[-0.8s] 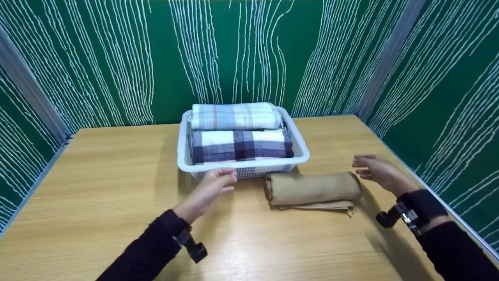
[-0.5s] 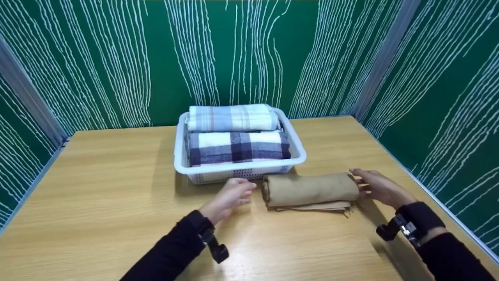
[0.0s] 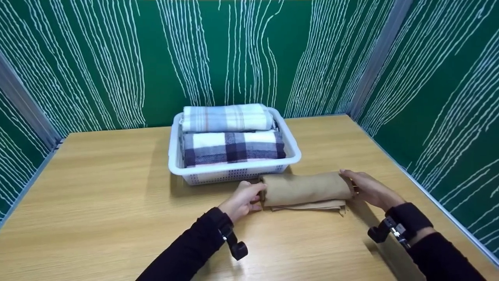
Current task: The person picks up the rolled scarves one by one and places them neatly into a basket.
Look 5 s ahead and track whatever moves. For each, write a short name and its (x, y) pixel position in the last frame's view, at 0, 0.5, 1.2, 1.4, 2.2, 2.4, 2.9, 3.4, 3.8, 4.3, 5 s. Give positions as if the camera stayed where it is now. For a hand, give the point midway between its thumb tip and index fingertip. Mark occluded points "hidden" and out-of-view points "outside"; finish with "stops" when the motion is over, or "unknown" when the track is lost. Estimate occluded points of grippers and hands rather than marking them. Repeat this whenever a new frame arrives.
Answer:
rolled tan scarf: (306, 190) (305, 191) (302, 195) (298, 197) (271, 200) (264, 199) (248, 182) (240, 159) (237, 138) (236, 113) (231, 111)
left hand: (276, 186) (281, 188) (278, 190) (273, 192) (242, 195) (233, 193) (212, 175) (203, 152) (201, 128) (203, 103) (201, 104)
right hand: (348, 173) (340, 177) (336, 180) (334, 180) (310, 180) (304, 180) (293, 163) (287, 140) (285, 121) (284, 98) (276, 96)

